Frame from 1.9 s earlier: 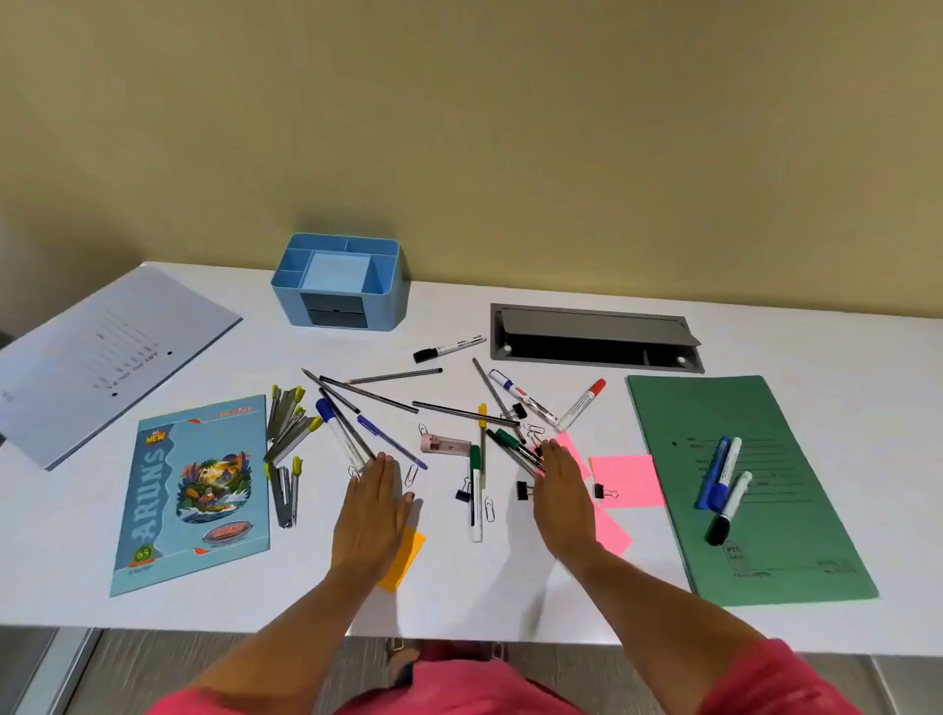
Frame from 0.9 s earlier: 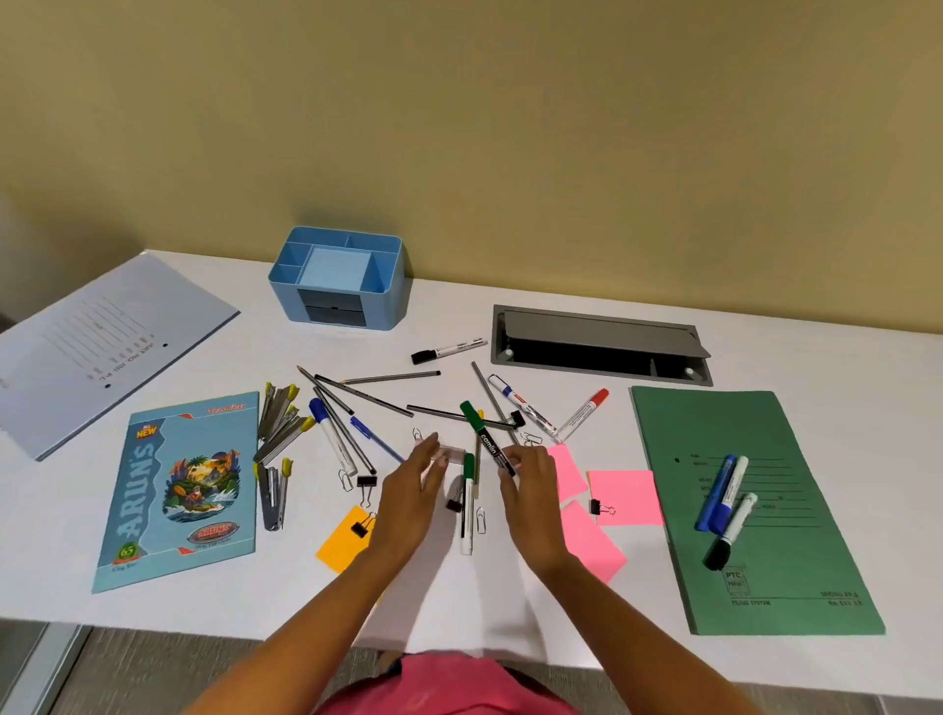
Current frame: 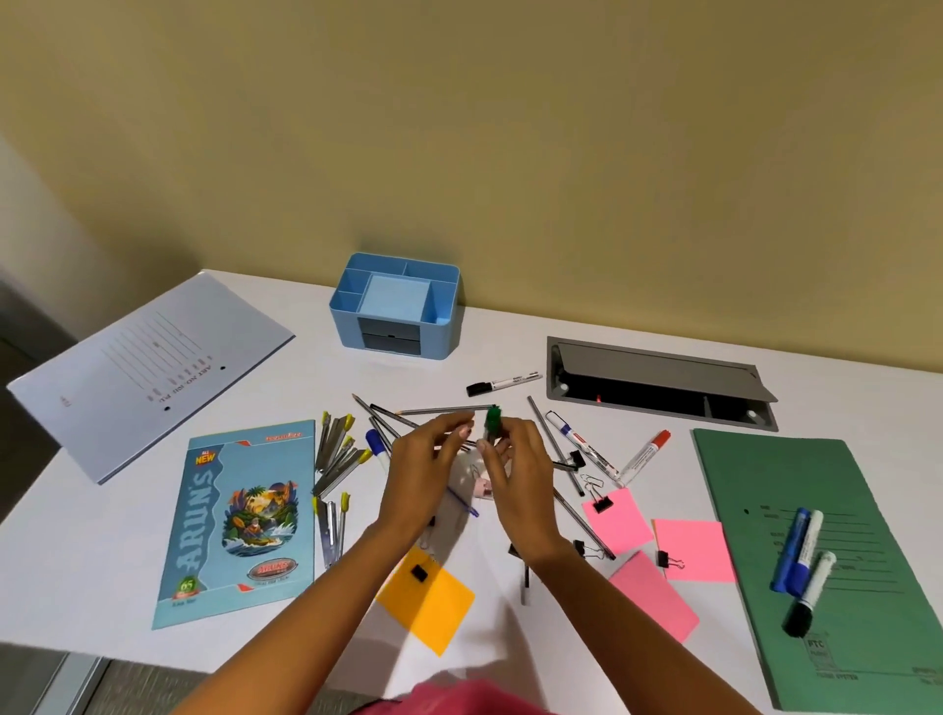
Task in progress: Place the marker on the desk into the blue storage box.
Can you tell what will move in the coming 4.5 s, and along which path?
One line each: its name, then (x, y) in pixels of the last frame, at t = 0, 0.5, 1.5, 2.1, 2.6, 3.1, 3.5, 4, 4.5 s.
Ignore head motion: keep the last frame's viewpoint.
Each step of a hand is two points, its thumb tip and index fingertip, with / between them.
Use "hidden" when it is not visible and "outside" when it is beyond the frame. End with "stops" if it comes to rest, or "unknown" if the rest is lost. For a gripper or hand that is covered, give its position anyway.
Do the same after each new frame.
blue storage box: (396, 305) (393, 298) (379, 349) (377, 366) stops
green-capped marker: (494, 427) (468, 334) (421, 331) (413, 356) (404, 348) stops
white marker with blue ends: (582, 445) (582, 445) (582, 445) (582, 445) (582, 445) (566, 429) (555, 378) (433, 363) (427, 356)
left hand: (463, 429)/(472, 414) (380, 354)/(386, 321) (361, 404)/(369, 376) (362, 421)/(368, 392) (360, 425)/(368, 398) (363, 431)/(368, 399) (363, 436)/(369, 398) stops
right hand: (486, 437)/(489, 425) (464, 344)/(468, 338) (430, 351)/(443, 355) (423, 375)/(436, 371) (549, 429)/(550, 418) (580, 448)/(587, 446) (544, 412)/(549, 410) (433, 370)/(443, 378) (484, 374)/(481, 362)

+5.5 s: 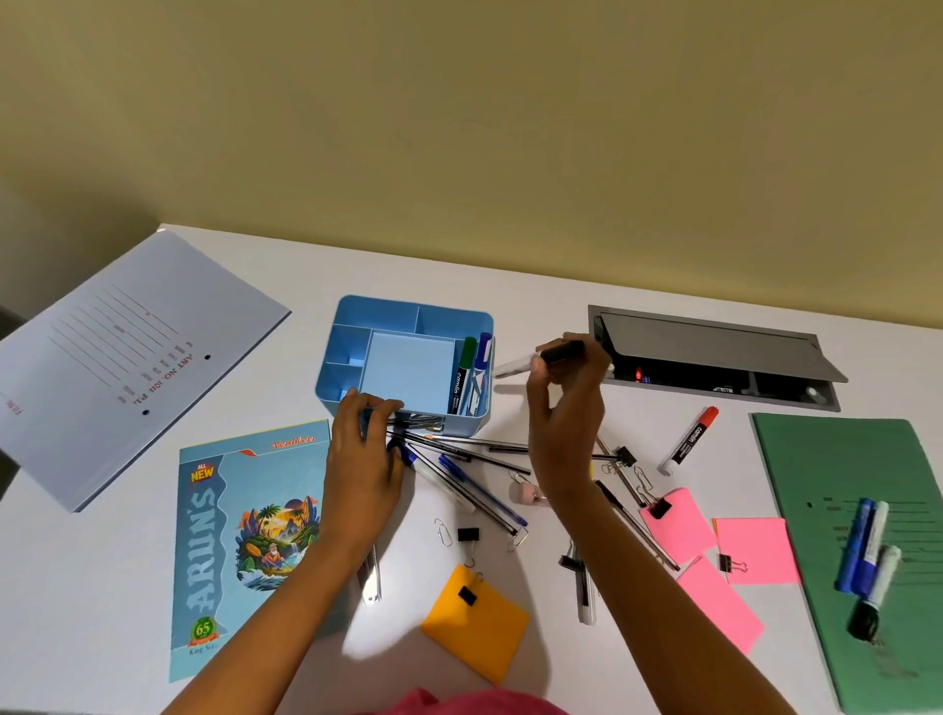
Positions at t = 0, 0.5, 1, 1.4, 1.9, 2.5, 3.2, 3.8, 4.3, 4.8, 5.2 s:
green-capped marker: (461, 373) (461, 373) (461, 373) (461, 373) hidden hidden hidden hidden hidden hidden (473, 404)
white marker with blue ends: (480, 372) (480, 372) (480, 372) (480, 372) (491, 374) (490, 369) (503, 387) (514, 403) (508, 404) (503, 404) (488, 400)
black-capped marker: (542, 358) (476, 366) (471, 373) (471, 373) (470, 377) (470, 380) hidden hidden hidden hidden (451, 403)
red-capped marker: (690, 439) (690, 439) (704, 429) (689, 421) (610, 395) (512, 393) (566, 437) hidden hidden (544, 455) (517, 451)
white marker with black cap: (874, 593) (874, 593) (874, 593) (874, 593) (874, 593) (874, 593) (874, 593) (874, 593) (879, 594) (802, 531) (573, 403)
left hand: (393, 453)/(398, 406) (393, 453)/(397, 405) (426, 415)/(418, 365) (479, 370)/(454, 307) (441, 360)/(483, 321) (458, 358)/(487, 346) (498, 356)/(514, 360) (486, 388)/(500, 380) (492, 388)/(502, 381) (491, 393)/(492, 382) (485, 409)/(469, 369)
right hand: (541, 361)/(564, 343) (475, 376)/(489, 349) (647, 420)/(672, 412) (684, 443)/(707, 450) (568, 391)/(579, 393) (487, 386)/(494, 387) (483, 424)/(500, 384) (782, 559)/(803, 544) (850, 629)/(860, 621) (804, 572)/(805, 561) (642, 440)/(627, 427)

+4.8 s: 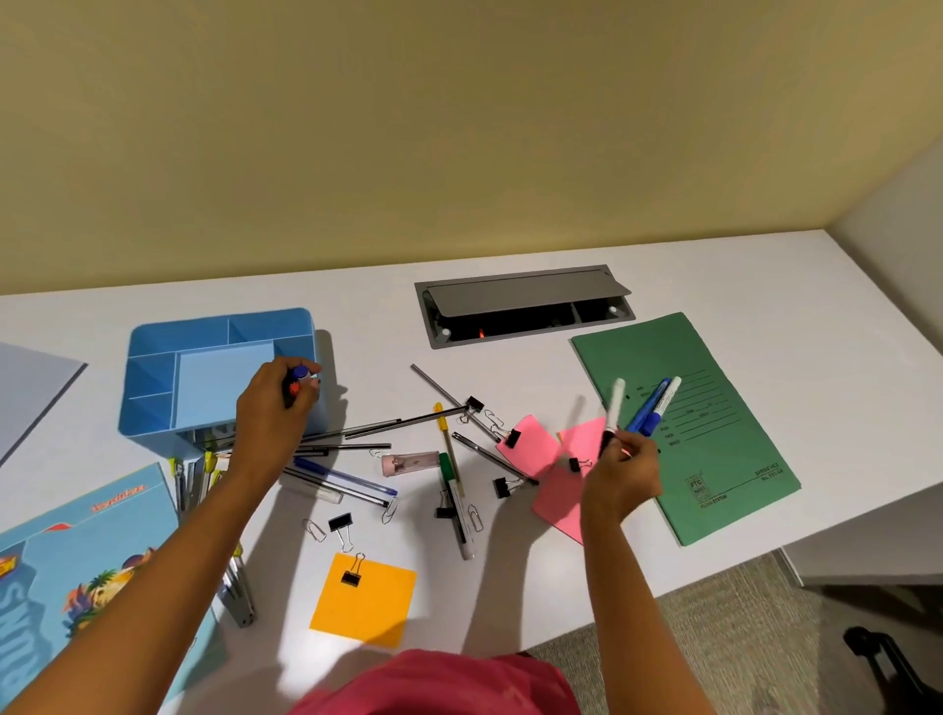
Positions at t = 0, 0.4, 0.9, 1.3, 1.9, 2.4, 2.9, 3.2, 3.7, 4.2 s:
green-capped marker: hidden (271, 381) hidden hidden hidden (292, 377) (284, 374) (272, 348) (274, 344) hidden
white marker with blue ends: (298, 373) (286, 372) (290, 375) (294, 377) (300, 381) (302, 382) (295, 378) (287, 370) (274, 356) (278, 331)
black-capped marker: hidden (270, 396) hidden hidden hidden hidden (277, 397) (271, 394) (284, 381) hidden
red-capped marker: (295, 388) (284, 390) (280, 390) (282, 392) (279, 392) (280, 393) (279, 393) (277, 392) (288, 384) (297, 356)
white marker with black cap: (613, 414) (381, 360) (273, 366) (282, 368) (294, 370) (301, 364) (299, 361) (294, 328) (296, 335) (300, 327)
green-capped marker: (455, 506) (455, 506) (455, 506) (455, 506) (444, 488) (436, 475) (319, 349) (278, 348) (293, 365) hidden
left hand: (312, 377)/(314, 367) (310, 394)/(285, 361) (309, 397)/(269, 355) (314, 396)/(290, 368) (311, 395)/(294, 351) (313, 402)/(281, 356) (321, 405)/(279, 355) (318, 403)/(272, 350) (301, 390)/(257, 337) (322, 378)/(269, 318)
right hand: (617, 444)/(616, 435) (442, 371)/(427, 364) (303, 346)/(293, 342) (299, 374)/(281, 369) (438, 456)/(434, 440) (442, 490)/(460, 491) (335, 352)/(337, 352) (288, 358)/(297, 358) (324, 380)/(321, 340) (358, 387)/(334, 338)

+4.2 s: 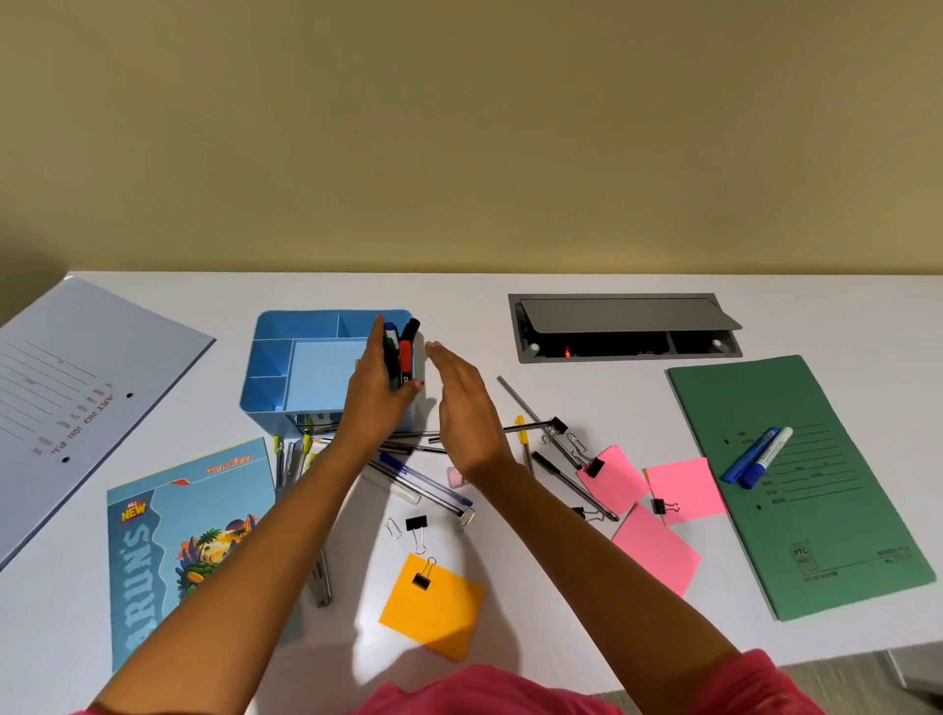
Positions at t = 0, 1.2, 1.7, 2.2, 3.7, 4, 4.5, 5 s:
green-capped marker: hidden hidden (389, 348) (375, 374) stops
white marker with blue ends: (390, 333) hidden (402, 366) (384, 351) hidden hidden hidden hidden
red-capped marker: (405, 360) hidden (402, 390) stops
white marker with black cap: (410, 332) hidden (430, 367) (371, 384) stops
blue-capped marker: (766, 457) (732, 455) (637, 444) (434, 370) hidden hidden hidden hidden
blue ballpoint pen: (750, 456) (713, 443) (655, 444) stops
blue-capped marker: (378, 483) (378, 483) (378, 483) (378, 483) (378, 483) (378, 483) (360, 470) (376, 467)
left hand: (419, 381)/(379, 318) (435, 363)/(410, 323) (426, 388)/(386, 342) (260, 481)/(273, 430) (320, 471)/(325, 458) (338, 481)/(341, 445) (337, 480)/(342, 459) (327, 479)/(330, 462)
right hand: (453, 395)/(437, 345) (710, 490)/(715, 474) (640, 452)/(653, 446) (464, 364)/(465, 341) (380, 363)/(384, 358) (381, 371)/(386, 364) (369, 381)/(380, 368) (400, 382)/(386, 345)

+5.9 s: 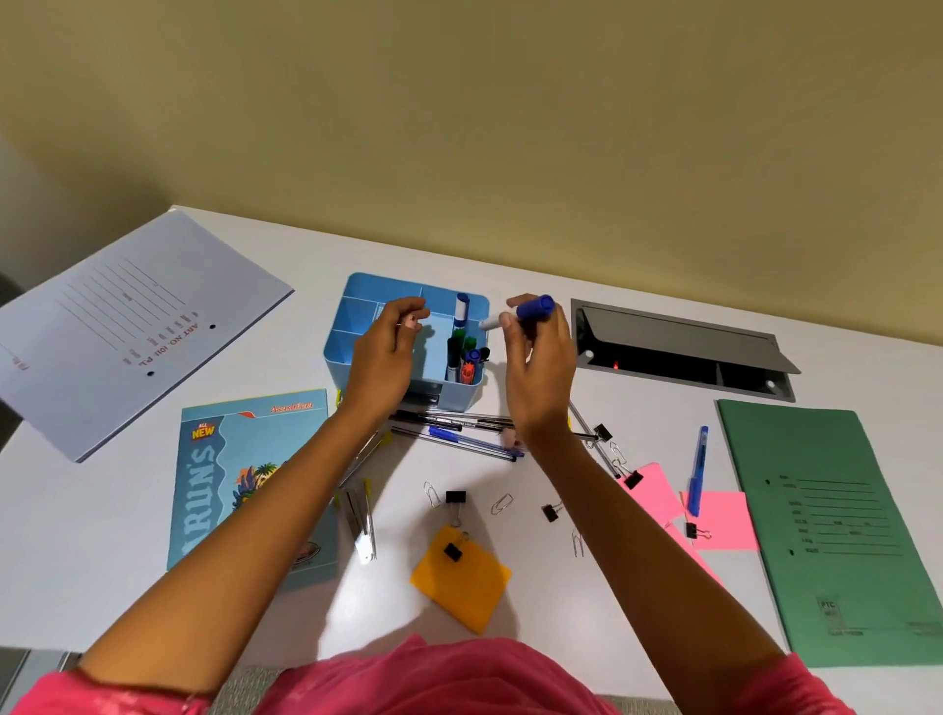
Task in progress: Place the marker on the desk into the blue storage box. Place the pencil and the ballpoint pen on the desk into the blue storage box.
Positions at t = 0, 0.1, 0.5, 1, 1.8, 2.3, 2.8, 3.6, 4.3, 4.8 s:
blue storage box: (408, 341) (408, 341) (408, 341) (408, 341) (408, 341) (417, 333) (436, 320) (460, 315) stops
red-capped marker: (467, 372) (467, 372) (467, 372) (460, 371) (451, 357) (464, 356) (482, 332) (483, 336) (485, 342) (520, 340)
blue-capped marker: (517, 314) (515, 306) (484, 327) (484, 320) hidden hidden hidden hidden hidden hidden
left hand: (411, 314)/(422, 300) (422, 311)/(426, 297) (456, 297)/(456, 284) (448, 296)/(453, 277) (404, 301)/(426, 295) (390, 301)/(427, 306) (441, 339)/(448, 323) (453, 365)/(449, 323) (454, 365)/(448, 326) (448, 370)/(446, 336)
right hand: (509, 316)/(512, 309) (508, 309)/(510, 307) (477, 332)/(482, 325) (439, 376)/(492, 309) (430, 366)/(462, 305) (444, 355)/(455, 336) (463, 324)/(475, 315) (466, 339)/(469, 339) (459, 356)/(461, 347) (555, 377)/(547, 368)

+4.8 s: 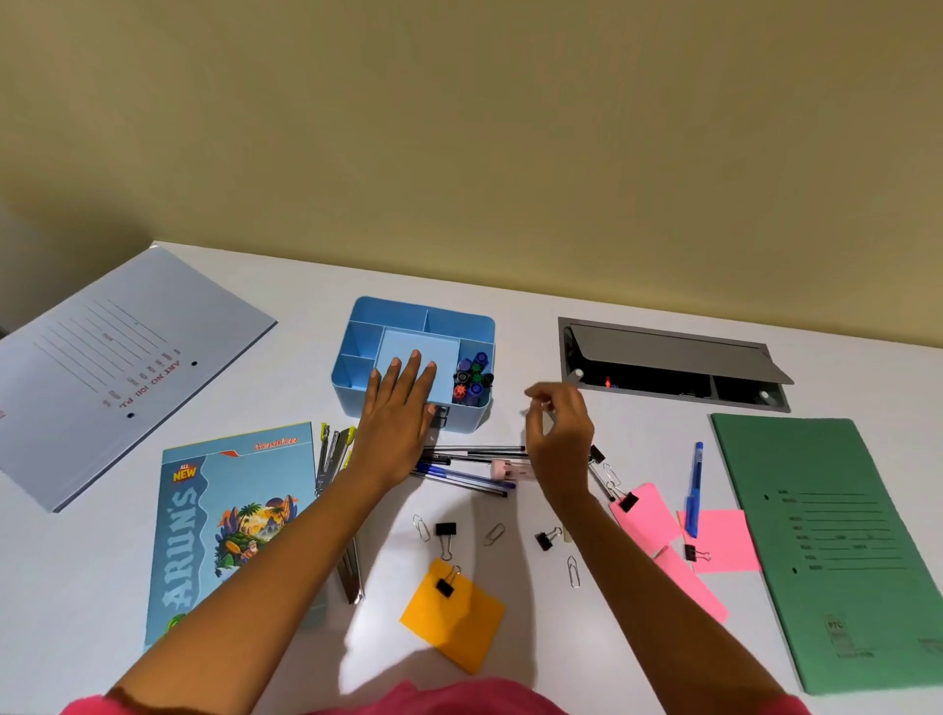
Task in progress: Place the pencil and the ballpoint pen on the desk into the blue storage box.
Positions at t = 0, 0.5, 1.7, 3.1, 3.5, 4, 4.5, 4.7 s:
small pink-capped case: (511, 469) (507, 471) (403, 392) (394, 418) stops
dark striped pencil: hidden hidden hidden (505, 458) (528, 440) (406, 381) (399, 374) (399, 374)
left hand: (431, 401)/(429, 364) (356, 410)/(339, 366) (344, 437)/(351, 404) (364, 413)/(361, 406) stops
right hand: (540, 403)/(532, 394) (507, 479)/(503, 459) (403, 402)/(398, 376) (535, 478)/(533, 461) (539, 458)/(538, 450) (404, 388)/(398, 382) (419, 382)/(417, 370) (483, 407)/(479, 394)

